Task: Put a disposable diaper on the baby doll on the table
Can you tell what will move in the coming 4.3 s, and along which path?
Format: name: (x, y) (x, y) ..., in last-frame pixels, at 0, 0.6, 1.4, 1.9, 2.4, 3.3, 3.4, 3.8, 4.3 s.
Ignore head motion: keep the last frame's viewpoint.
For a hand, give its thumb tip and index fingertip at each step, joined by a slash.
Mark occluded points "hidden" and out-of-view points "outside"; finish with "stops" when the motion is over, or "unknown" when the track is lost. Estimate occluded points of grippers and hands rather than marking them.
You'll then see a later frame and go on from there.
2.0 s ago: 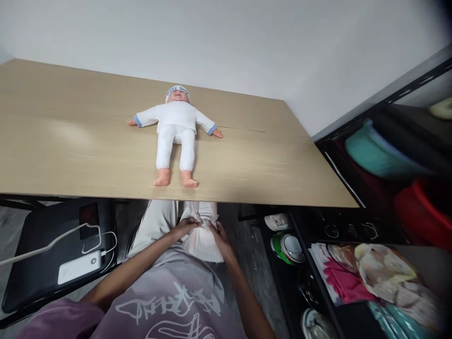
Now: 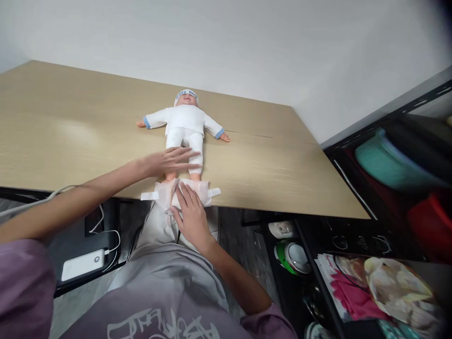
baby doll in white outfit: (185, 128) (186, 126) (190, 106) (188, 110) (184, 126) stops
white disposable diaper: (184, 205) (187, 199) (182, 165) (184, 154) (181, 156) (182, 155) (182, 154) (185, 138) (186, 129)
left hand: (173, 175)/(197, 166) (194, 164)/(205, 160) (198, 115)/(199, 102) (196, 119)/(198, 104) (177, 153)/(184, 147) (172, 177)/(174, 163) (170, 173)/(172, 164) (172, 131)/(171, 134) (180, 109)/(177, 115)
right hand: (172, 207)/(174, 188) (172, 203)/(174, 184) (172, 147)/(173, 137) (185, 142)/(187, 140) (200, 152)/(192, 147) (193, 173)/(188, 160) (198, 166)/(189, 160) (203, 138)/(198, 142) (196, 111)/(196, 122)

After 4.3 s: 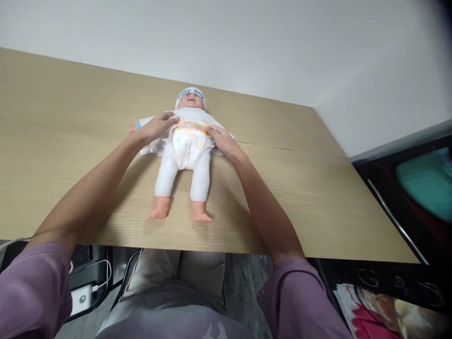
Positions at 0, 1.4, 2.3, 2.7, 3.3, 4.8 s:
white disposable diaper: (189, 144) (186, 149) (186, 149) (187, 147) (180, 150) (182, 150)
left hand: (182, 119)/(178, 125) (209, 149)/(211, 133) (205, 152)/(209, 126) (175, 130)/(166, 134) (156, 151)/(145, 152) (179, 158)/(176, 159)
right hand: (203, 121)/(201, 133) (213, 153)/(221, 157) (205, 147)/(200, 135) (206, 151)/(200, 135) (170, 135)/(170, 133) (185, 165)/(184, 162)

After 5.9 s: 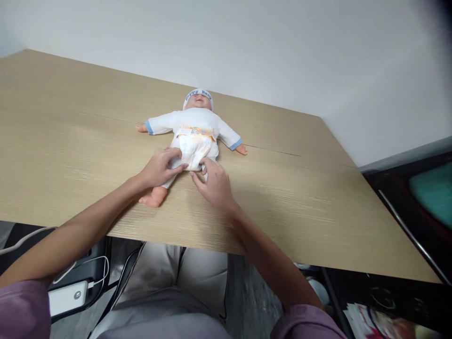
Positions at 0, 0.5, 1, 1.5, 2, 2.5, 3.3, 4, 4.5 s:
baby doll in white outfit: (195, 135) (195, 135) (195, 135) (195, 135) (195, 135) (195, 135) (195, 136) (215, 165) outside
white disposable diaper: (194, 148) (194, 149) (194, 149) (193, 150) (195, 149) (194, 150) (195, 151) (226, 184) outside
left hand: (188, 166)/(178, 165) (187, 166)/(175, 151) (190, 165)/(187, 162) (189, 163)/(187, 156) (189, 161)/(188, 155) (185, 150)/(185, 157) (167, 135)/(160, 120) (178, 159)/(160, 146) outside
right hand: (193, 172)/(196, 168) (200, 161)/(206, 164) (196, 162)/(201, 168) (194, 166)/(201, 173) (199, 164)/(205, 171) (200, 162)/(205, 169) (226, 146)/(235, 137) (239, 144)/(238, 133) (231, 295)/(218, 278)

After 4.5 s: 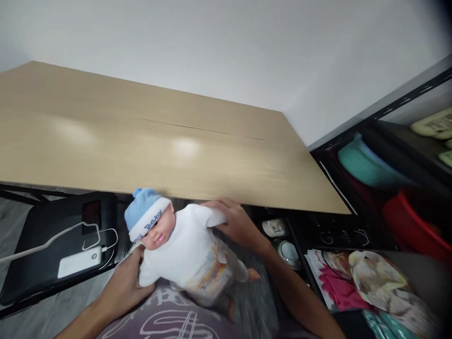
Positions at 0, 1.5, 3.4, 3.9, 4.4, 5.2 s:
baby doll in white outfit: (192, 254) (186, 250) (176, 256) (176, 253) (174, 255) (170, 261)
white disposable diaper: (214, 273) (199, 262) hidden (208, 221) (208, 226) (208, 238)
left hand: (151, 275)/(149, 257) (196, 258)/(195, 260) (202, 272)/(209, 260) (203, 273)/(208, 260) (202, 274)/(206, 261) (147, 260)/(142, 248)
right hand: (211, 218)/(202, 208) (204, 231)/(199, 229) unknown

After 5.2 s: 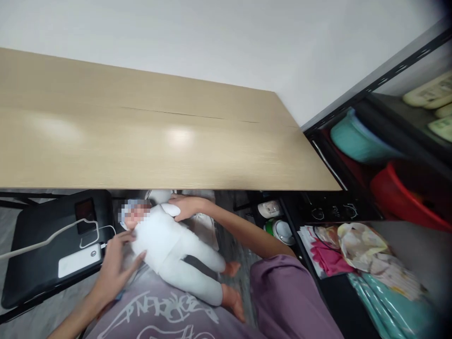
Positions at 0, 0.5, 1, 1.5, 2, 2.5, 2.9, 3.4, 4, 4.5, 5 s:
baby doll in white outfit: (168, 250) (176, 259) (187, 187) (179, 150) (176, 124) (178, 113) (175, 109) stops
white disposable diaper: (202, 227) (202, 227) (202, 227) (202, 227) (202, 227) (202, 227) (202, 227) (202, 227) (199, 229) (178, 206) (180, 214)
left hand: (145, 252)/(139, 241) (123, 276)/(121, 252) (152, 170)/(152, 160) (151, 137)/(139, 133) (153, 114)/(141, 110) (152, 110)/(141, 99) (156, 113)/(137, 98) (182, 224)/(178, 225) (201, 224)/(197, 221) (176, 217)/(166, 199) unknown

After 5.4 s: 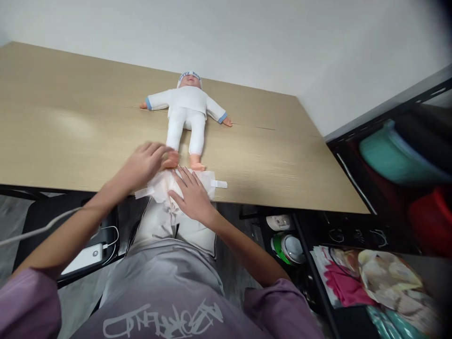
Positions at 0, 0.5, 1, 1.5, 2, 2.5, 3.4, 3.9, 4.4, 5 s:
baby doll in white outfit: (188, 112) (188, 111) (189, 95) (198, 92) (189, 101) (187, 110) stops
white disposable diaper: (181, 198) (182, 197) (188, 182) (189, 147) (186, 141) (184, 142) (187, 144) (189, 116) stops
left hand: (165, 163)/(174, 154) (182, 154)/(195, 158) (204, 116)/(213, 103) (204, 94)/(208, 84) (207, 117)/(211, 107) (165, 146)/(175, 142) (176, 162)/(175, 150) (175, 106)/(174, 109) unknown
right hand: (169, 191)/(171, 171) (169, 192)/(170, 172) (172, 159)/(175, 145) (176, 121)/(180, 117) (199, 131)/(205, 115) (212, 151)/(202, 148) (198, 164)/(198, 149) (206, 111)/(205, 119) (208, 108)/(209, 112) (211, 123)/(218, 128)

